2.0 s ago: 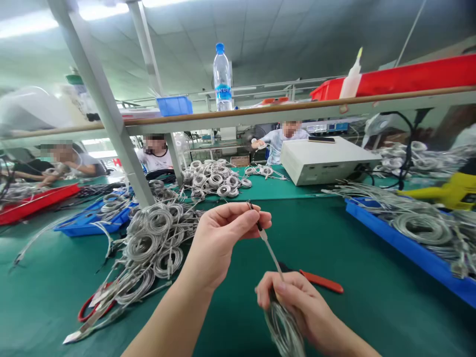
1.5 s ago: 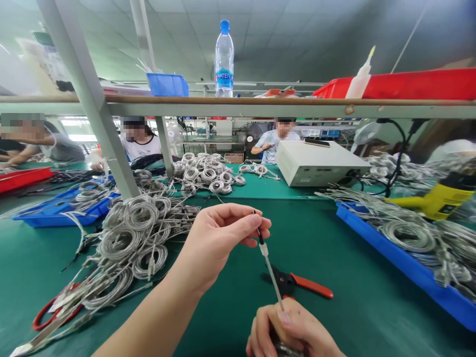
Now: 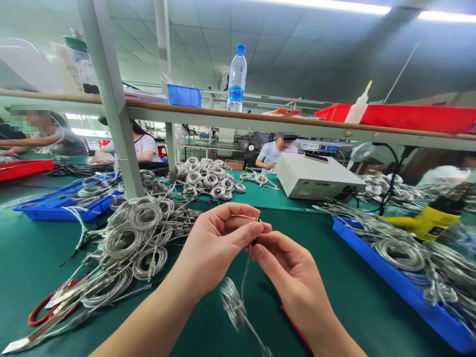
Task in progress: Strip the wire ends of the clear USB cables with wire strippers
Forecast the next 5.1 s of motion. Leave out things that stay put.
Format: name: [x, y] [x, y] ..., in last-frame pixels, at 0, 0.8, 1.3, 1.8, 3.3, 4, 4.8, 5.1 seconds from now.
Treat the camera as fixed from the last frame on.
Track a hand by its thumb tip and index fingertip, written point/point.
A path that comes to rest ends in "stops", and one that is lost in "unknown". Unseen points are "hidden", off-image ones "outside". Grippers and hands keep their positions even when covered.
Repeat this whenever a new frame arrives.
red-handled wire strippers: [290, 319] [290, 319] [290, 319] [290, 319] [298, 309] [292, 252] [282, 256] [282, 257]
coiled clear USB cable: [235, 302] [250, 290] [250, 297] [250, 305] [235, 308] [228, 289] stops
left hand: [266, 220]/[260, 216] [275, 228]/[271, 232] [292, 254]/[286, 248] [300, 262]/[291, 258] [280, 235]/[274, 245] [264, 214]/[260, 219] [265, 224]/[261, 231] [264, 222]/[261, 230]
right hand: [254, 246]/[248, 239] [267, 246]/[261, 241] [287, 243]/[282, 242] [288, 241]/[286, 252] [282, 310]/[278, 271] [289, 250]/[279, 249] [276, 259]/[269, 264] [274, 259]/[269, 264]

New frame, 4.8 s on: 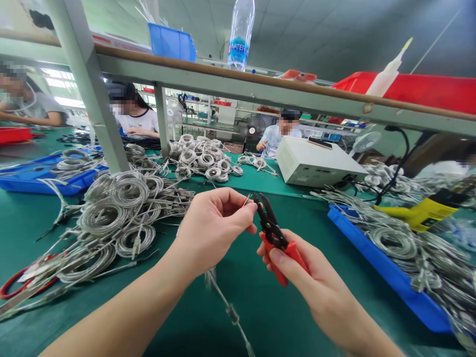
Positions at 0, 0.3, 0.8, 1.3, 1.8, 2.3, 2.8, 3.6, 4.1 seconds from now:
coiled clear USB cable: [211, 278] [212, 278] [212, 277] [212, 277] [212, 278] [211, 278] [211, 279] [216, 276] [221, 286]
right hand: [270, 245]/[262, 249] [268, 244]/[261, 249] [269, 244]/[263, 250] [269, 244]/[263, 250] [269, 243]/[263, 252] [267, 244]/[264, 248] [268, 245]/[265, 251] [281, 245]/[279, 228] [274, 248]/[271, 234]

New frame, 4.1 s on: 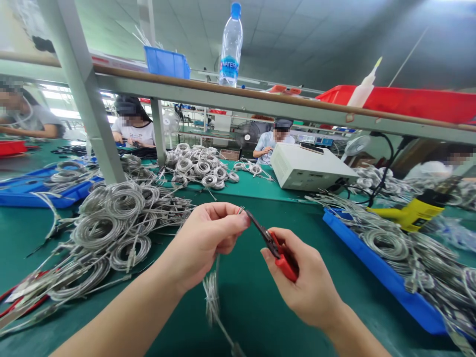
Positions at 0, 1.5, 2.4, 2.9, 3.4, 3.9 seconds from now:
red-handled wire strippers: [276, 250] [288, 242] [274, 254] [274, 255] [261, 258] [270, 280]
coiled clear USB cable: [212, 296] [207, 291] [208, 290] [209, 290] [216, 287] [214, 286]
left hand: [255, 216]/[244, 229] [246, 210]/[236, 221] [256, 211]/[244, 224] [255, 210]/[245, 222] [244, 210]/[255, 211] [253, 206]/[252, 217]
right hand: [267, 255]/[264, 241] [288, 242]/[269, 236] [267, 263]/[254, 259] [267, 263]/[255, 258] [258, 269]/[260, 251] [243, 257]/[236, 245]

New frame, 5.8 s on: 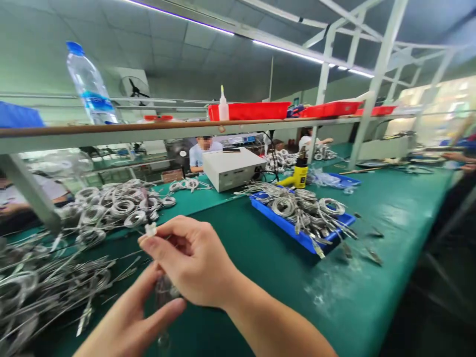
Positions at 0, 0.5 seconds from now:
coiled clear USB cable: [165, 293] [42, 346]
left hand: [188, 296]/[185, 265] [33, 314]/[53, 333]
right hand: [130, 243]/[137, 253] [146, 242]/[156, 242]

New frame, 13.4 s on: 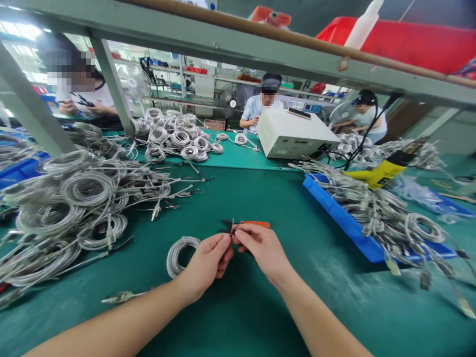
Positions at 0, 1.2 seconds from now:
right hand: [236, 229]/[233, 228] [242, 225]/[244, 235]

